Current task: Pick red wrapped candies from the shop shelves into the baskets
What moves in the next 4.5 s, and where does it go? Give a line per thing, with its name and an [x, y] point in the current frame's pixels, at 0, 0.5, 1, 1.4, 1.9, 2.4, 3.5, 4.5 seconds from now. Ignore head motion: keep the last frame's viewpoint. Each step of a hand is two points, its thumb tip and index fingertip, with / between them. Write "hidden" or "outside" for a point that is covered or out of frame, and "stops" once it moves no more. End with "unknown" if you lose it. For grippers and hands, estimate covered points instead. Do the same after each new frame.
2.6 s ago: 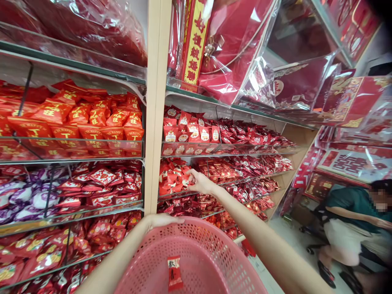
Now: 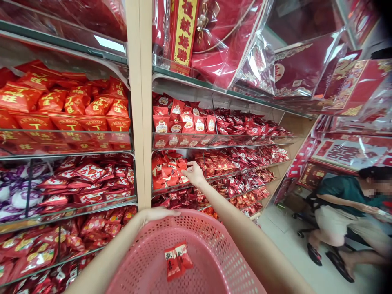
pink perforated plastic basket: [183, 261] [183, 272] [175, 293] outside outside [175, 279] [184, 268] [174, 289]
red wrapped candy with white label: [172, 264] [172, 264] [173, 264] [172, 268] [156, 268] [155, 273] [160, 272] [159, 273]
red wrapped candy with white label: [183, 257] [183, 258] [183, 257] [183, 259] [167, 257] hidden [173, 263] [172, 270]
red wrapped candy with white label: hidden [187, 172] [180, 221] [173, 244] [179, 252] [180, 251] [184, 255] hidden
right hand: [182, 171]/[186, 166] [185, 170]/[187, 168] [186, 209]/[188, 210] [174, 237]/[178, 241] [166, 282]/[165, 281] [158, 290]/[164, 277] [191, 170]/[192, 171] [174, 244]/[178, 240]

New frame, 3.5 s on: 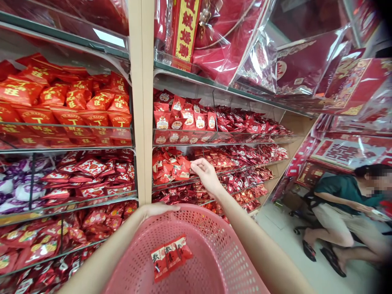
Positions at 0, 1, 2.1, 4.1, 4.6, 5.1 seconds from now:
pink perforated plastic basket: [183, 260] [173, 279] [172, 279] [181, 259] [183, 270] [181, 278]
red wrapped candy with white label: hidden [170, 245] [168, 244] [176, 249] stops
red wrapped candy with white label: hidden hidden hidden [176, 164] [187, 158] [189, 240]
right hand: [191, 166]/[192, 168] [174, 238]/[177, 234] [172, 235]/[175, 234] [177, 164]/[175, 164] [196, 156]/[194, 157] [193, 222]/[193, 229]

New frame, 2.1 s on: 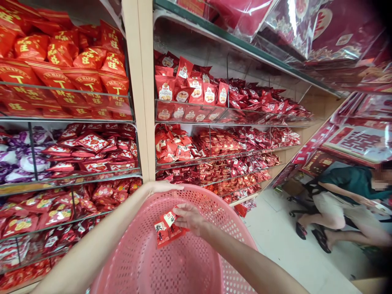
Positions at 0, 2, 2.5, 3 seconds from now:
pink perforated plastic basket: [175, 247] [182, 231] [184, 240] [182, 246]
red wrapped candy with white label: [171, 218] [178, 223] stops
red wrapped candy with white label: hidden [179, 144] [191, 137] [191, 215]
right hand: [174, 210]/[177, 209] [180, 144]/[178, 144] [201, 134]/[199, 136] [195, 200]/[194, 206]

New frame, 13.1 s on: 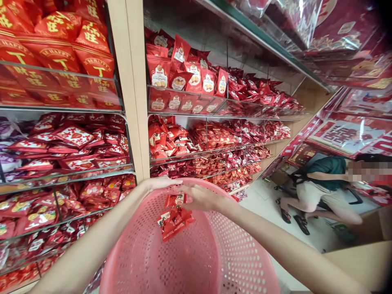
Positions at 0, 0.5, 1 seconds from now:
red wrapped candy with white label: [166, 226] [165, 226] [155, 244]
red wrapped candy with white label: [175, 200] [178, 208] [177, 205]
right hand: [184, 206]/[176, 194] [186, 209]/[177, 202] [154, 234]/[151, 235]

